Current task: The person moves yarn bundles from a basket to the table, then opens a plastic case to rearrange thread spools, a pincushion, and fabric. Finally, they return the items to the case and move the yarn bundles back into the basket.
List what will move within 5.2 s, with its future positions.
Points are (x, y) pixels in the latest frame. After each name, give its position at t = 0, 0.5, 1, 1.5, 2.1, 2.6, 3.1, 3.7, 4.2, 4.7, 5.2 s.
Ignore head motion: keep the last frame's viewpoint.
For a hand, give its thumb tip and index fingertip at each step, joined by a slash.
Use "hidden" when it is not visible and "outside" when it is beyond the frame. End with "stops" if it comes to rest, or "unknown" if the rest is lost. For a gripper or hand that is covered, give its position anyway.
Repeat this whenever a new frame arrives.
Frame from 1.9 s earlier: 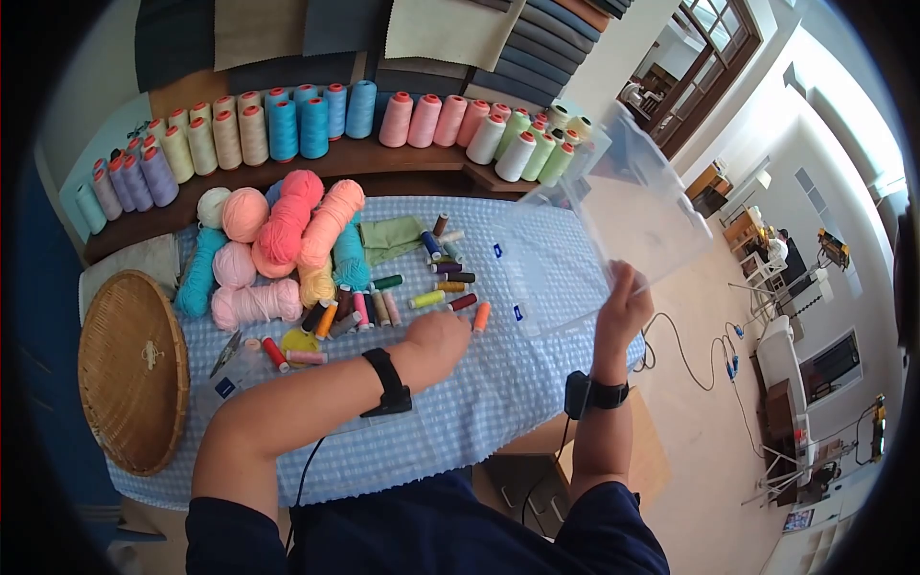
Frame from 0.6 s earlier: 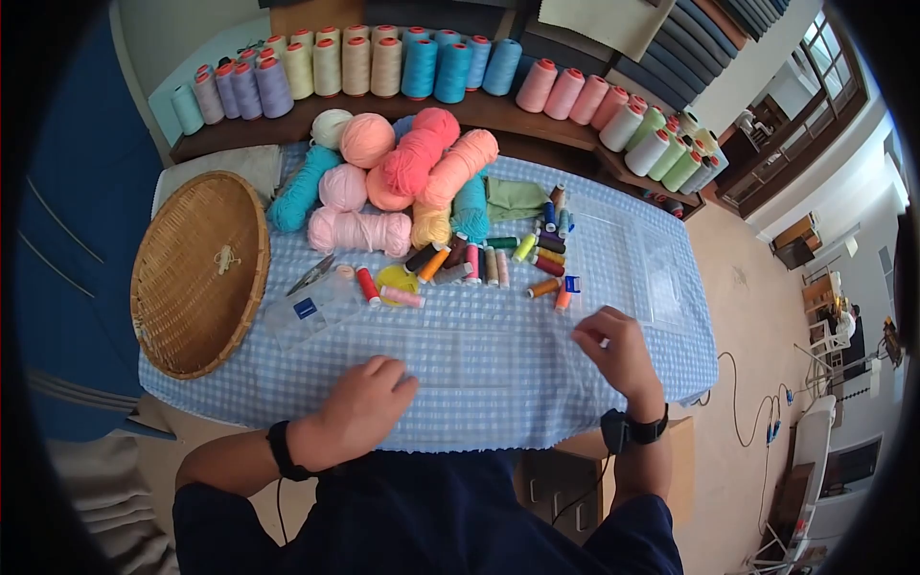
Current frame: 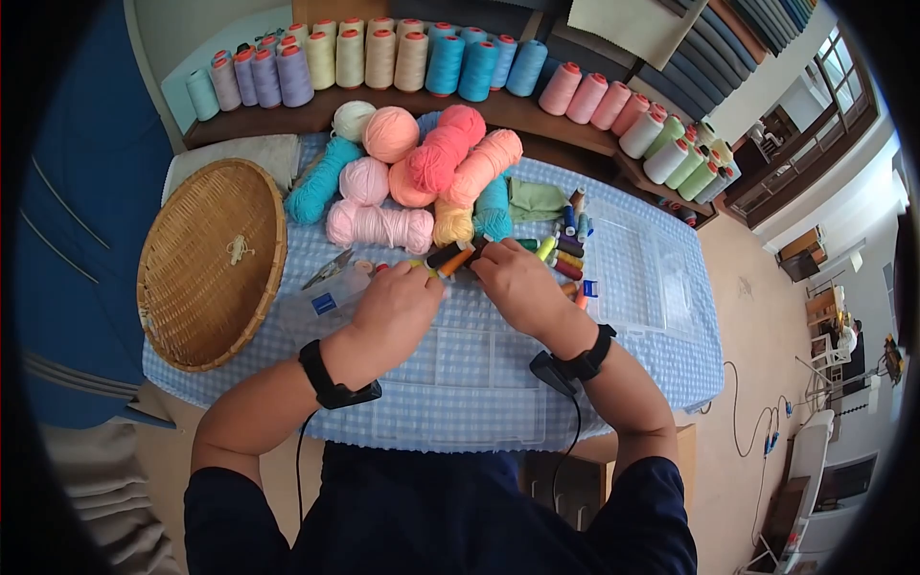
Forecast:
gray thread spool: (451, 315) (429, 355) (401, 360) hidden hidden hidden (399, 362) stops
red thread spool: (388, 282) (388, 282) (388, 282) (401, 317) (421, 369) stops
black thread spool: (443, 254) (443, 254) (443, 254) (441, 258) (447, 315) (422, 356) (430, 366) stops
hot pink thread spool: (492, 265) (492, 265) (492, 265) (492, 265) (492, 265) (492, 265) (494, 273) (460, 369) stops
dark brown thread spool: (479, 254) (479, 254) (479, 254) (479, 254) (479, 254) (479, 254) (479, 254) (479, 254) (479, 272) (479, 293) (470, 370)
light gray thread spool: hidden hidden hidden hidden hidden hidden hidden (488, 270) (488, 271) (489, 272) (495, 357)
left hand: (433, 302)/(432, 295) (403, 363)/(399, 347) (385, 371)/(385, 352) (399, 299)/(397, 289) (413, 378)/(417, 358) (401, 370)/(408, 353) (457, 266)/(452, 252) (444, 366)/(439, 356) (479, 268)/(475, 256) (480, 296)/(475, 266) (469, 366)/(468, 348)
right hand: (488, 285)/(478, 270) (436, 373)/(442, 355) (420, 376)/(423, 365) (461, 264)/(458, 247) (459, 331)/(461, 307) (432, 370)/(437, 351) (491, 291)/(495, 270) (461, 396)/(466, 375) (498, 296)/(503, 273) (483, 291)/(491, 267) (502, 382)/(506, 353)

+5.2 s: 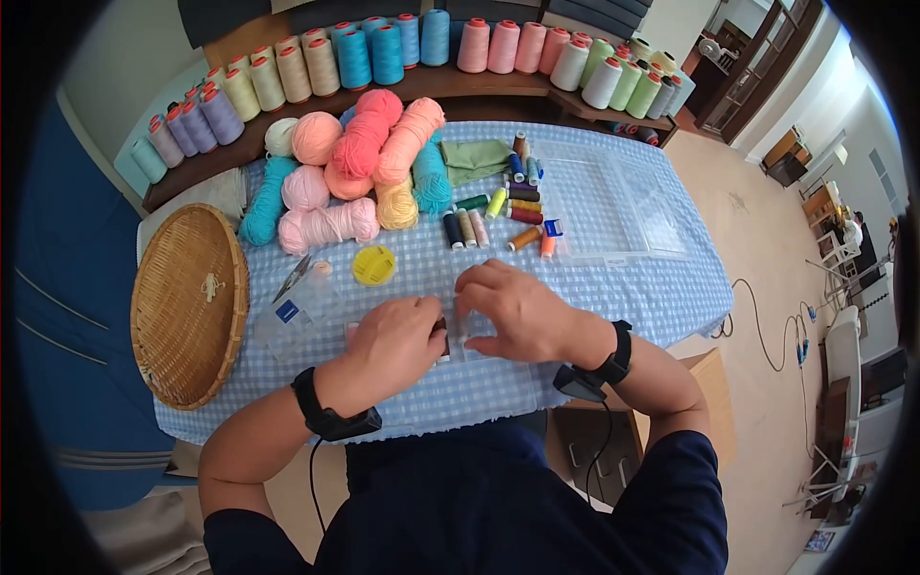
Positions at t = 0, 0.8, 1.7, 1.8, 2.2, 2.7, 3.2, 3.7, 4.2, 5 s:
round yellow needle case: (374, 264) (374, 264) (374, 264) (374, 264) (374, 264) (374, 264) (374, 264) (374, 264) (417, 307) (498, 383)
light gray thread spool: (461, 319) (446, 335) stops
navy thread spool: (453, 230) hidden (469, 345) (465, 342) stops
khaki thread spool: (466, 227) hidden (484, 327) (479, 333) stops
pale blush thread spool: (479, 229) (479, 229) (479, 229) (479, 229) (479, 229) (489, 261) (501, 299) (494, 316) (487, 332) (487, 332)
golden brown thread spool: (525, 237) (525, 237) (525, 237) (525, 237) (520, 242) (519, 251) (536, 255) (500, 324) stops
left hand: (439, 335)/(433, 317) (450, 250)/(448, 225) (466, 370)/(471, 336) (463, 372)/(469, 338) (467, 361)/(465, 334) (479, 238)/(479, 225) (502, 314)/(496, 282) (481, 354)/(481, 330) (395, 277)/(376, 258) (493, 419)/(486, 395)
right hand: (476, 344)/(469, 312) (481, 251)/(473, 235) (498, 353)/(483, 325) (494, 355)/(480, 333) (535, 249)/(527, 240) (531, 249)/(532, 249) (538, 268)/(540, 250) (500, 338)/(508, 318) (507, 335)/(507, 317) (493, 299)/(492, 296)

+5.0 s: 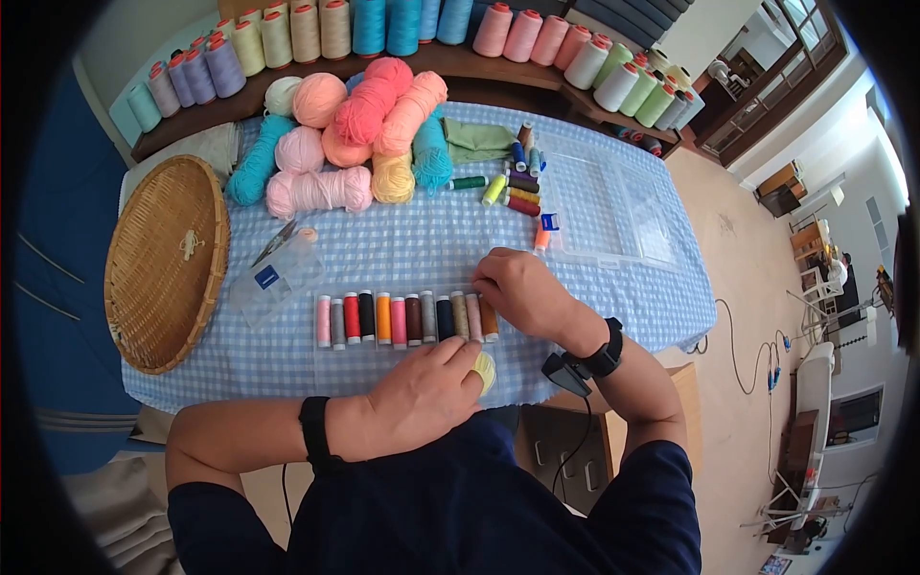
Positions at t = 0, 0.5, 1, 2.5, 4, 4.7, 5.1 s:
small clear box with blue latch: (276, 277) (276, 277) (276, 277) (262, 301) (208, 327) (227, 303) (303, 284)
metal thread snips: (275, 243) (275, 243) (275, 243) (254, 250) (242, 317) (251, 287) (282, 291)
round yellow needle case: (480, 374) (474, 314) stops
left hand: (471, 410)/(466, 385) (434, 370)/(442, 346) (287, 335)/(277, 301) (282, 342)/(269, 285) (275, 378)/(268, 363) (272, 340)/(247, 321) (343, 334)/(318, 298)
right hand: (482, 286)/(481, 283) (494, 223)/(494, 221) (330, 239)/(329, 233) (277, 236)/(270, 232) (257, 299)/(219, 280) (311, 308)/(281, 303) (402, 300)/(366, 298)

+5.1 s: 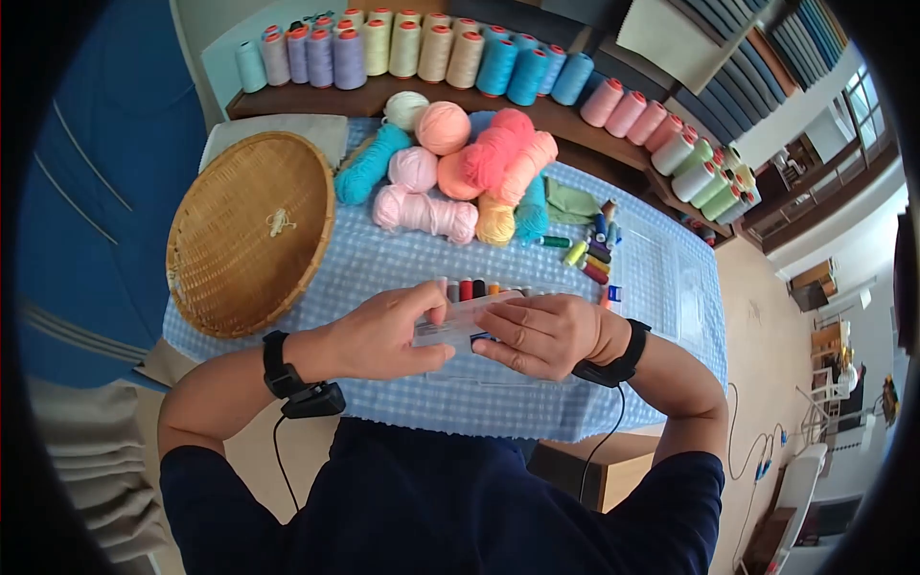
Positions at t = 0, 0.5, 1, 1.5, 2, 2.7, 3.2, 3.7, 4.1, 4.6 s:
large clear plastic case with blue latches: (660, 285) (660, 285) (660, 285) (660, 285) (660, 285) (660, 285) (658, 288) (635, 332) (506, 316) (479, 302)
clear plastic divider tray: (500, 338) (500, 338) (500, 338) (500, 338) (494, 336) (445, 352) (449, 356) (429, 350) (427, 323) (484, 247)
small clear box with blue latch: (463, 322) (490, 354) (480, 357) (474, 349) (472, 232) stops
metal thread snips: (399, 309) (439, 329) (476, 346) (467, 338) (469, 224) stops
left hand: (448, 357)/(431, 321) (473, 380)/(472, 351) (455, 385)/(455, 360) (445, 377)/(445, 358) (427, 349)/(435, 294) (412, 297)/(413, 277) (414, 301)/(412, 278) (362, 286)/(368, 259) (352, 259)/(359, 238) (432, 191)/(426, 176)
right hand: (506, 342)/(482, 334) (516, 379)/(520, 359) (508, 385)/(502, 366) (504, 382)/(496, 361) (572, 354)/(586, 325) (691, 343)/(687, 339) (697, 332)/(687, 329) (705, 346)/(688, 350) (575, 280)/(558, 289) (567, 260)/(542, 262)

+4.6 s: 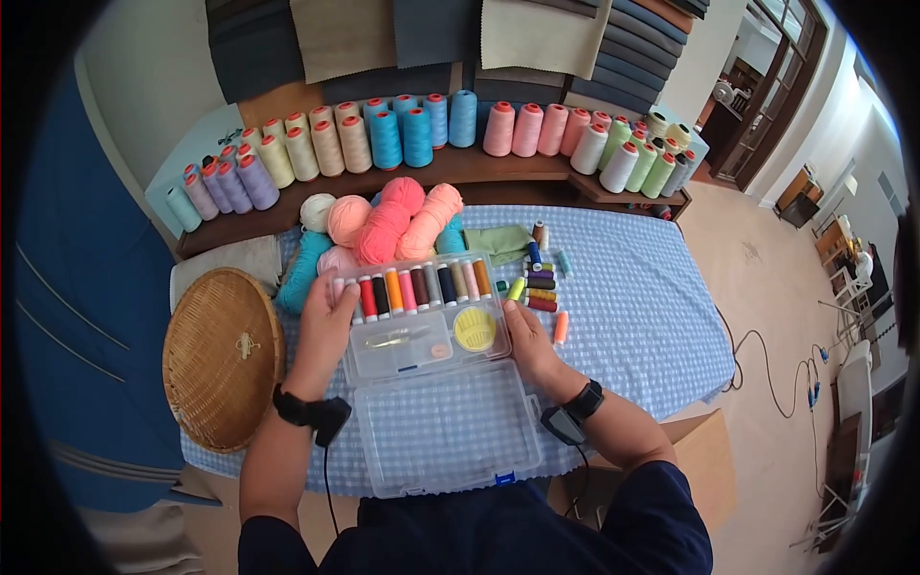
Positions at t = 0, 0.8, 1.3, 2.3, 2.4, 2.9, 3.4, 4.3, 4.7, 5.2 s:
large clear plastic case with blue latches: (436, 368) (423, 332) (427, 342) stops
clear plastic divider tray: (423, 318) (410, 280) (415, 289) stops
neon coral thread spool: (561, 328) (561, 328) (561, 328) (555, 332) (535, 340) (516, 344) (497, 347) stops
neon yellow thread spool: (516, 290) (516, 290) (516, 290) (512, 349) (512, 357) hidden hidden (493, 357) stops
dark green thread spool: (500, 286) (500, 286) (500, 286) (500, 286) (500, 286) (500, 286) (500, 286) (501, 318) (502, 338) (456, 377)
mustard thread spool: (542, 295) (542, 295) (542, 295) (542, 295) (542, 295) (542, 295) (542, 295) (541, 293) (536, 306) (462, 356)
left hand: (353, 287)/(349, 271) (338, 284)/(335, 267) (352, 315)/(344, 291) (526, 333)/(534, 313) (503, 375)/(510, 353) (458, 389)/(451, 374) (479, 376)/(479, 366) (508, 288)/(509, 287) (501, 349)/(493, 330) (458, 392)/(446, 373)
right hand: (503, 304)/(484, 312) (483, 270)/(483, 261) (552, 307)/(555, 298) (559, 351)/(559, 324) (543, 361)/(545, 336) (499, 377)/(493, 373) (508, 367)/(509, 361) (552, 296)/(550, 297) (542, 319)/(541, 307) (483, 380)/(477, 371)

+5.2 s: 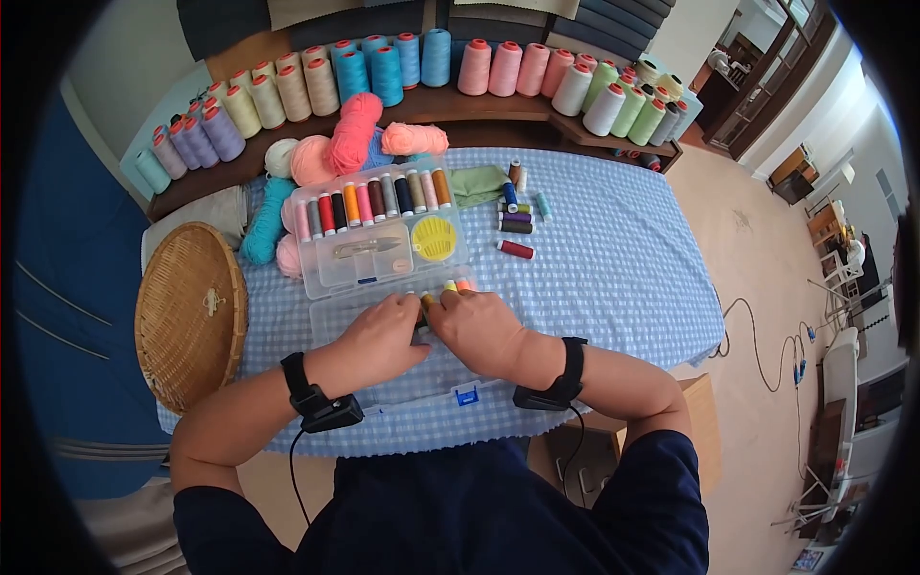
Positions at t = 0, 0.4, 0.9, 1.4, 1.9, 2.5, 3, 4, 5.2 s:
maroon thread spool: (516, 250) (515, 249) (533, 285) (491, 295) (404, 319) (416, 310) stops
royal blue thread spool: (510, 196) (510, 196) (489, 220) (457, 257) (396, 332) (406, 319) hidden hidden (402, 314)
olive green thread spool: (517, 217) (517, 217) (517, 217) (517, 217) (517, 217) (514, 206) (512, 238) (519, 242) (383, 312)
purple thread spool: (517, 217) (517, 217) (517, 217) (517, 217) (517, 217) (515, 217) (507, 242) hidden (504, 254)
charcoal thread spool: (516, 227) (516, 227) (516, 227) (516, 227) (516, 227) (516, 227) (502, 245) (508, 254) (377, 311)
left hand: (423, 342)/(411, 320) (446, 319)/(439, 305) (516, 194)/(511, 181) (462, 264)/(447, 247) (399, 344)/(383, 323) (415, 339)/(398, 319) (499, 300)/(485, 281) (488, 257)/(490, 243) (393, 351)/(379, 336)
right hand: (452, 328)/(445, 318) (530, 255)/(530, 252) (553, 291)/(552, 292) (502, 311)/(503, 285) (426, 333)/(433, 322) (527, 229)/(523, 203) (514, 263)/(523, 246) (525, 263)/(526, 241) (513, 269)/(500, 245)

